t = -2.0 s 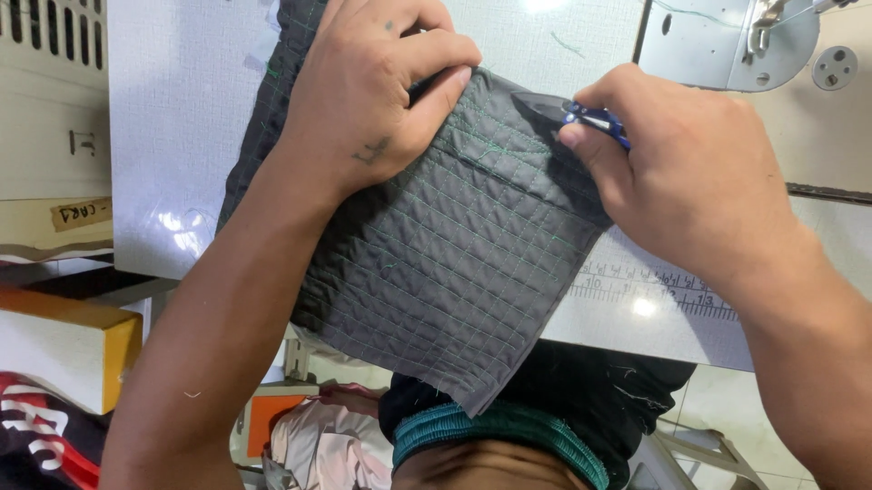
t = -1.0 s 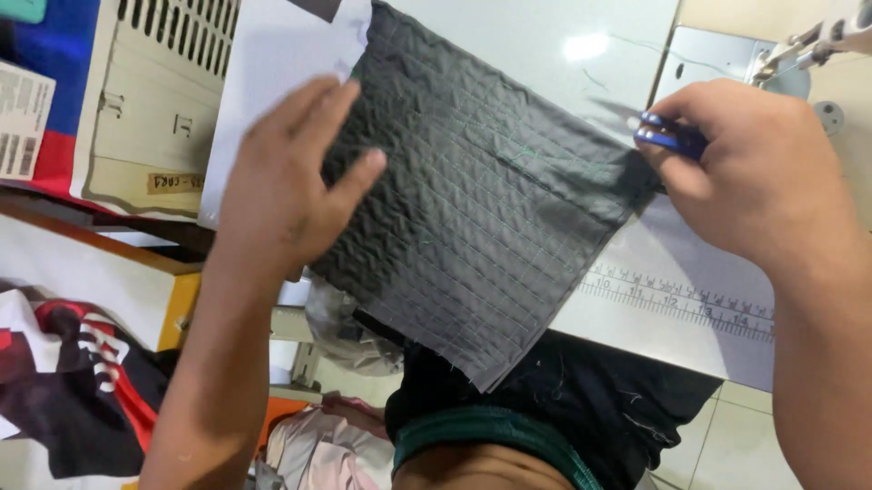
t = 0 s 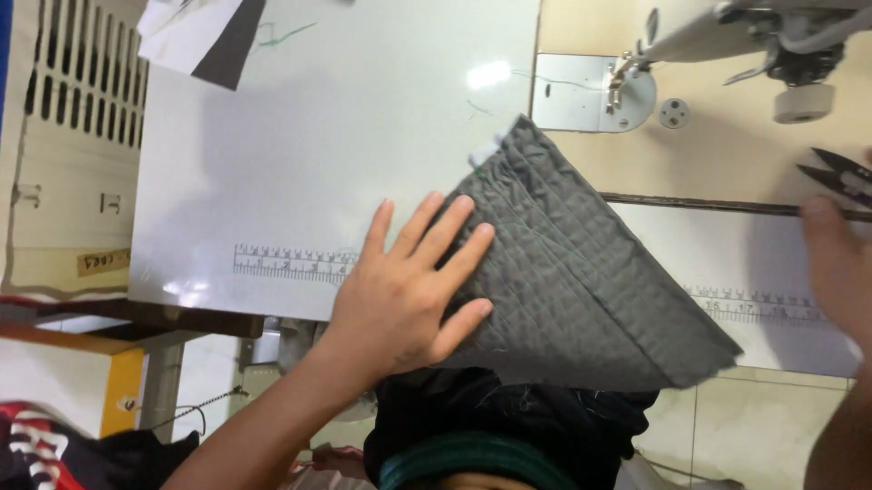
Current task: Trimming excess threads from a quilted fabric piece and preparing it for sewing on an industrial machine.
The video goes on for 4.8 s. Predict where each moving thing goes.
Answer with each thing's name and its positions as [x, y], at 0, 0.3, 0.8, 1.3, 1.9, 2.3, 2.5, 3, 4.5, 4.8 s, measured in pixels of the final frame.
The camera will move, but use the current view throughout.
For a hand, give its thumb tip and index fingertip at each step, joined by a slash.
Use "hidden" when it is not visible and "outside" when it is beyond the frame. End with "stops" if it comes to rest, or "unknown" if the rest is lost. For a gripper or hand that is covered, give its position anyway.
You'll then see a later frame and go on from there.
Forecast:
dark grey quilted fabric piece: [559, 279] [586, 288] [586, 272] [600, 278] [600, 278] [605, 267] [599, 269] [597, 262] [555, 183] [564, 172]
left hand: [490, 306]/[490, 231] [532, 312]/[538, 234] [589, 213]/[594, 123] [611, 191]/[596, 104] [613, 189]/[596, 95] [525, 334]/[522, 247] [517, 334]/[513, 254] [515, 333]/[509, 253] [496, 226]/[497, 158] [520, 277]/[518, 212]
right hand: [816, 198]/[853, 171] [610, 216]/[604, 156] [629, 161]/[629, 116] [634, 160]/[618, 114] [641, 149]/[628, 110] [632, 337]/[667, 266] [624, 334]/[648, 276] [624, 337]/[644, 279] [506, 311]/[541, 237] [533, 309]/[559, 238]

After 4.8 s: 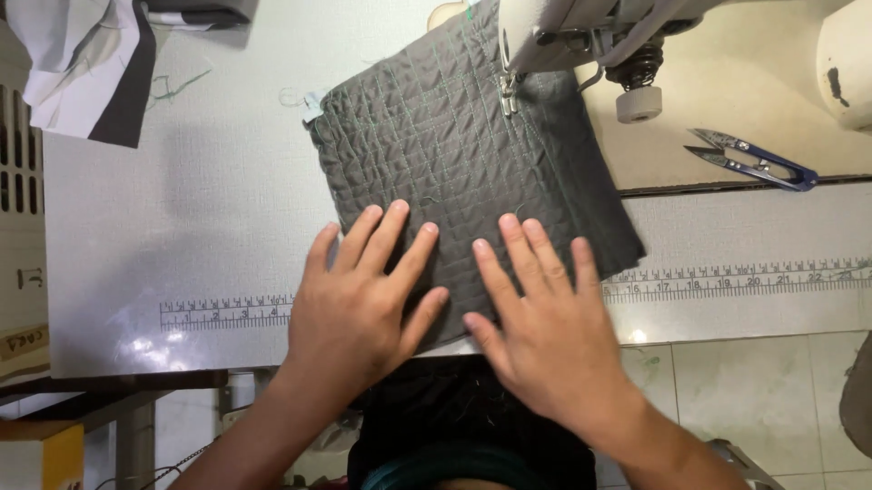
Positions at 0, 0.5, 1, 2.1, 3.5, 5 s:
dark grey quilted fabric piece: [470, 184] [489, 149] [493, 121] [469, 66] hidden [206, 198]
blue thread snips: [752, 161] [752, 161] [752, 161] [752, 161] [752, 161] [427, 172]
left hand: [443, 291]/[432, 229] [482, 306]/[466, 243] [498, 301]/[480, 242] [495, 170]/[465, 106] unknown
right hand: [465, 319]/[478, 246] [509, 295]/[531, 228] [517, 286]/[530, 231] [497, 229]/[511, 171] [586, 119]/[588, 82] [442, 182]/[442, 154]

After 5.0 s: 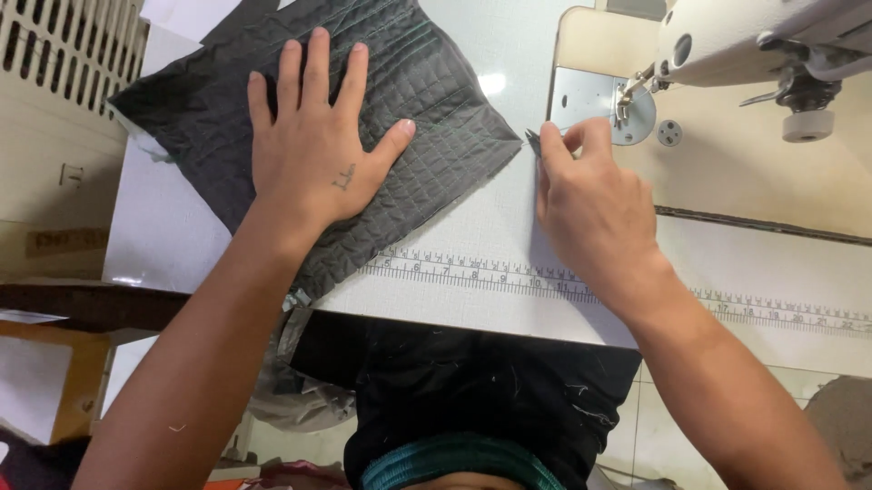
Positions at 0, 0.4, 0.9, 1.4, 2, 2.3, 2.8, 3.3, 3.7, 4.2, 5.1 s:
dark grey quilted fabric piece: [313, 129] [312, 219] [549, 302] [559, 263] [583, 242] [587, 232] [608, 204] [615, 202] [636, 209] [659, 203] [676, 199]
blue thread snips: [542, 152] [672, 226] [829, 138] [843, 150] stops
left hand: [406, 123]/[358, 46] [409, 228]/[363, 144] [619, 354]/[630, 262] [617, 166]/[598, 81] [606, 123]/[602, 58] [604, 100]/[609, 45] [599, 99]/[605, 47] [599, 96]/[606, 53] [609, 147]/[614, 81] [626, 177]/[600, 94] [641, 259]/[633, 171]
right hand: [545, 167]/[550, 141] [654, 228]/[666, 188] [836, 146]/[841, 116] [654, 201]/[653, 150] [631, 175]/[640, 120] [640, 160]/[646, 112] [649, 134]/[650, 108] [634, 209]/[663, 141] [639, 237]/[652, 162] [624, 198]/[653, 139] [643, 214]/[661, 145]

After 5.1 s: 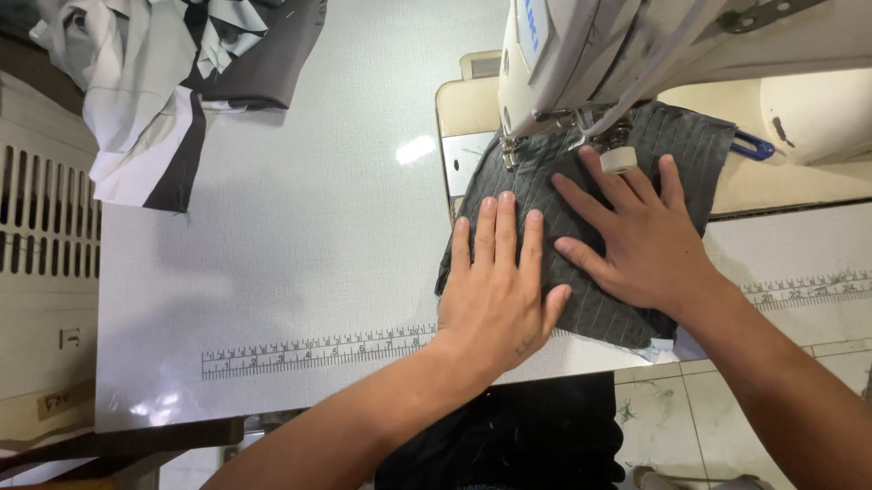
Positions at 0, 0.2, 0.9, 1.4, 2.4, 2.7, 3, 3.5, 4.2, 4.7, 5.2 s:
dark grey quilted fabric piece: [583, 225] [584, 222] [567, 205] [557, 188] [546, 187] [538, 186] [526, 177] [523, 170] [552, 174] stops
left hand: [568, 288]/[536, 211] [567, 289]/[536, 213] [520, 267]/[507, 191] [503, 249]/[496, 175] [535, 247]/[486, 162] [514, 250]/[482, 157] [479, 219]/[462, 133] [459, 185]/[434, 127] [494, 208]/[467, 146] [501, 239]/[473, 149] [492, 222]/[471, 147]
right hand: [561, 244]/[558, 179] [562, 248]/[559, 182] [532, 266]/[543, 192] [517, 277]/[535, 204] [574, 190]/[554, 131] [573, 214]/[569, 143] [553, 228]/[570, 150] [539, 247]/[552, 172] [501, 323]/[516, 240] [575, 234]/[578, 164] [562, 256]/[580, 183]

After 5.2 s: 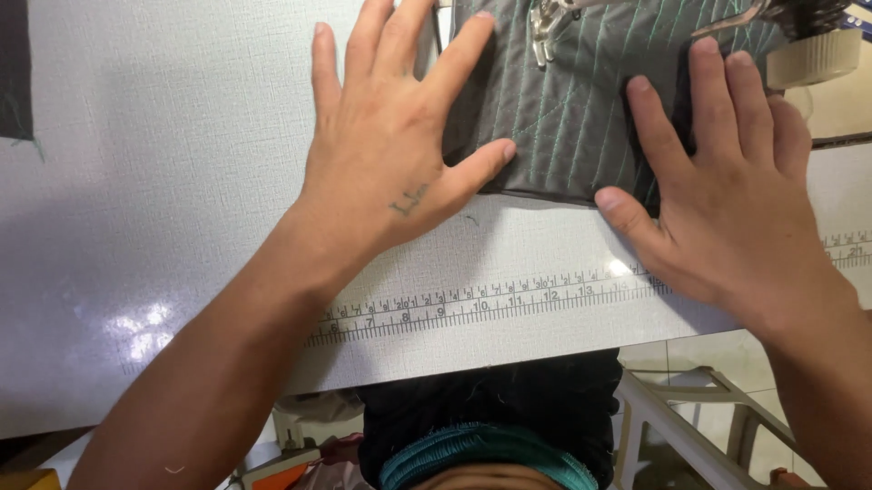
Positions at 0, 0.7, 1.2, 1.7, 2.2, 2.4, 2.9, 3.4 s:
dark grey quilted fabric piece: [613, 68] [622, 62] [628, 55] [662, 68] [663, 65] [661, 65] [668, 75] [673, 66]
left hand: [511, 151]/[485, 23] [484, 122]/[458, 11] [488, 121]/[462, 9] [527, 151]/[503, 36] [505, 138]/[482, 35] [489, 116]/[473, 14] [509, 136]/[500, 61] [505, 136]/[503, 72]
right hand: [603, 199]/[641, 88] [588, 242]/[627, 130] [565, 259]/[604, 146] [496, 297]/[545, 185] [602, 245]/[614, 153] [588, 262]/[601, 164] [530, 296]/[560, 192] [488, 306]/[510, 198]

